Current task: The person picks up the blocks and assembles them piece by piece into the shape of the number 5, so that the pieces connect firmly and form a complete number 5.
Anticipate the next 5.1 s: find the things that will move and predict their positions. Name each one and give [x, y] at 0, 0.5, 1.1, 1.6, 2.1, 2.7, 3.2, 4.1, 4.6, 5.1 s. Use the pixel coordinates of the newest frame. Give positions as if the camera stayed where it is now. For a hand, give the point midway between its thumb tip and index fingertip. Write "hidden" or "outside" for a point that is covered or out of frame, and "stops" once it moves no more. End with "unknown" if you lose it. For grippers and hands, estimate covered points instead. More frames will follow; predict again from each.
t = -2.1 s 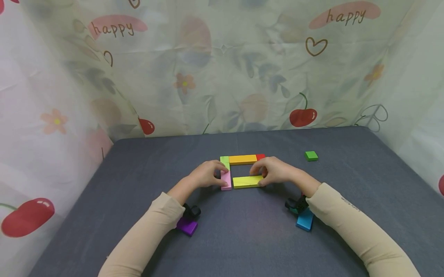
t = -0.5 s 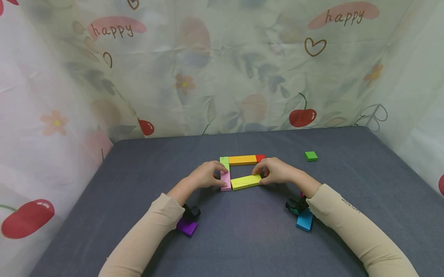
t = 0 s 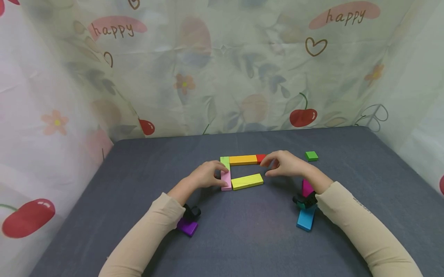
small green square block: [312, 155] [311, 155] [311, 155] [311, 155] [306, 153] [292, 157] [277, 167] [267, 177] stops
right hand: [263, 169] [295, 153] [307, 153] [306, 156] [302, 153] [289, 157] [275, 167] [267, 177] stops

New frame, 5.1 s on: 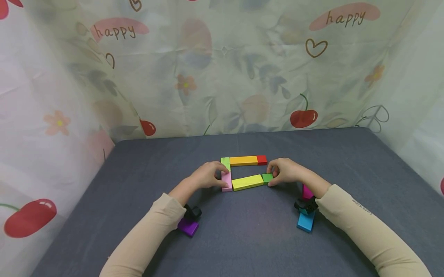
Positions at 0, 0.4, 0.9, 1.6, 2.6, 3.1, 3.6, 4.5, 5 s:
magenta block: [307, 192] [307, 192] [307, 192] [307, 192] [309, 190] [303, 185] [289, 186] [273, 194] [271, 195]
right hand: [267, 178] [267, 178] [270, 175] [290, 176] [302, 187] [298, 184] [284, 185] [268, 192] [267, 194]

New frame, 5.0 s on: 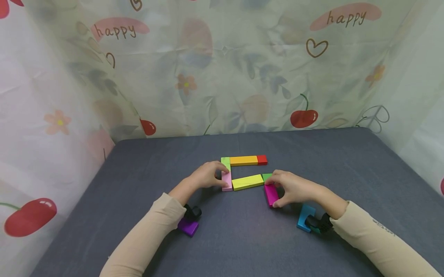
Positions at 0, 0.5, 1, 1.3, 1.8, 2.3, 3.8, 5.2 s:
right hand: [267, 194] [267, 193] [273, 191] [274, 192] [273, 191] [274, 190] [274, 190] [300, 205]

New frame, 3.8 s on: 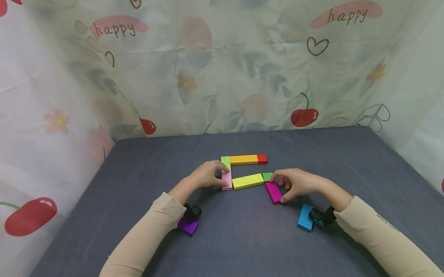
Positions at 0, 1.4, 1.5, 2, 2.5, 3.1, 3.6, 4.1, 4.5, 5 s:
blue block: [305, 218] [305, 218] [305, 218] [306, 217] [301, 215] [288, 212] [282, 216] stops
right hand: [274, 189] [301, 204] [301, 207] [302, 212] [297, 211] [286, 209] [279, 212] stops

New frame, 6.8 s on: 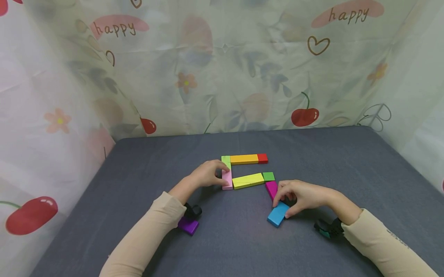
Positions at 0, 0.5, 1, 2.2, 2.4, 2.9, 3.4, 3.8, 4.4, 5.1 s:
purple block: [189, 225] [189, 225] [189, 225] [189, 225] [189, 225] [189, 225] [187, 223] [192, 216] [213, 210] [245, 222]

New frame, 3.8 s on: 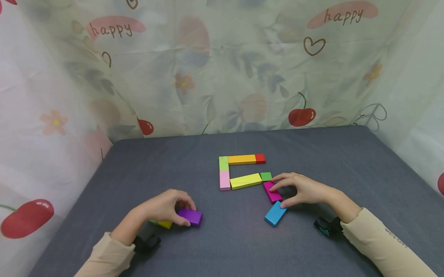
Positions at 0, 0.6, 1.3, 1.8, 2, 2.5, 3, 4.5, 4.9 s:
purple block: [190, 217] [211, 210] [243, 223] [256, 227] [258, 228] stops
left hand: [194, 216] [216, 210] [245, 221] [256, 226] [258, 227] [259, 228] [260, 229] [256, 225] [234, 222]

